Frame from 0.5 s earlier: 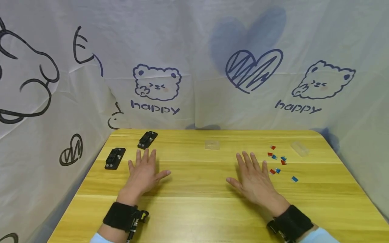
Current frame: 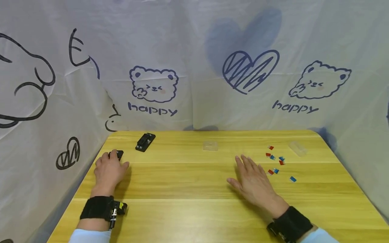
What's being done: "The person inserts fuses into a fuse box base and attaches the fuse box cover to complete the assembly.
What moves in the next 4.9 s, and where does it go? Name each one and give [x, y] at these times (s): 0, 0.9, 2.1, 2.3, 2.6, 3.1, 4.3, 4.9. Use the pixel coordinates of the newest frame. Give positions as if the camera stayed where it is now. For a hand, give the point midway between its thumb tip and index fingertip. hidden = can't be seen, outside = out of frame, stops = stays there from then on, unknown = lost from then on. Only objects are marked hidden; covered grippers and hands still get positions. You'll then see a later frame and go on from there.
black fuse box base: [115, 157] [121, 162] [177, 179] [186, 182] [194, 185] [208, 191] [222, 191] [221, 189]
left hand: [125, 155] [121, 165] [171, 178] [179, 181] [187, 184] [199, 188] [211, 188] [211, 187]
right hand: [229, 165] [237, 179] [257, 175] [258, 176] [262, 176] [254, 181] [249, 179] [286, 175]

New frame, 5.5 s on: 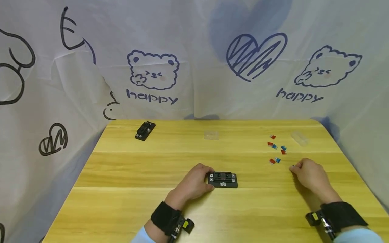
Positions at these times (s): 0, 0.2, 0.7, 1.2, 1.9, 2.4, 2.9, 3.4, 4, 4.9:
blue blade fuse: [287, 165] [285, 164] [237, 166] [223, 169] [219, 170] hidden hidden hidden hidden hidden
right hand: [288, 167] [278, 163] [233, 164] [220, 167] [217, 167] [215, 170] stops

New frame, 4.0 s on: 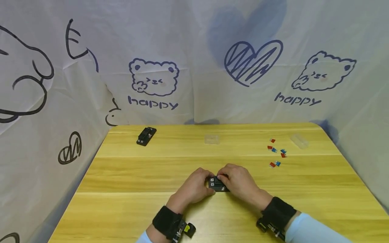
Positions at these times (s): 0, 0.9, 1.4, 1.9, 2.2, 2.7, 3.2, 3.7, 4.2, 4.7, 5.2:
blue blade fuse: [278, 163] [278, 163] [278, 163] [278, 163] [278, 163] [278, 163] [278, 164] [274, 162] [271, 160] [234, 165] [221, 171]

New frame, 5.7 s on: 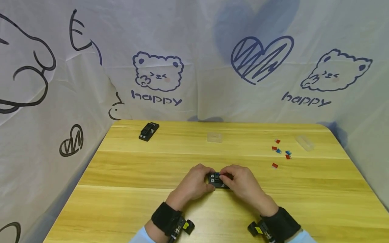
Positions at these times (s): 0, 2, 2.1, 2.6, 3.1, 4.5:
right hand: [217, 173] [217, 176] [217, 177] [217, 176] [223, 172] [269, 162]

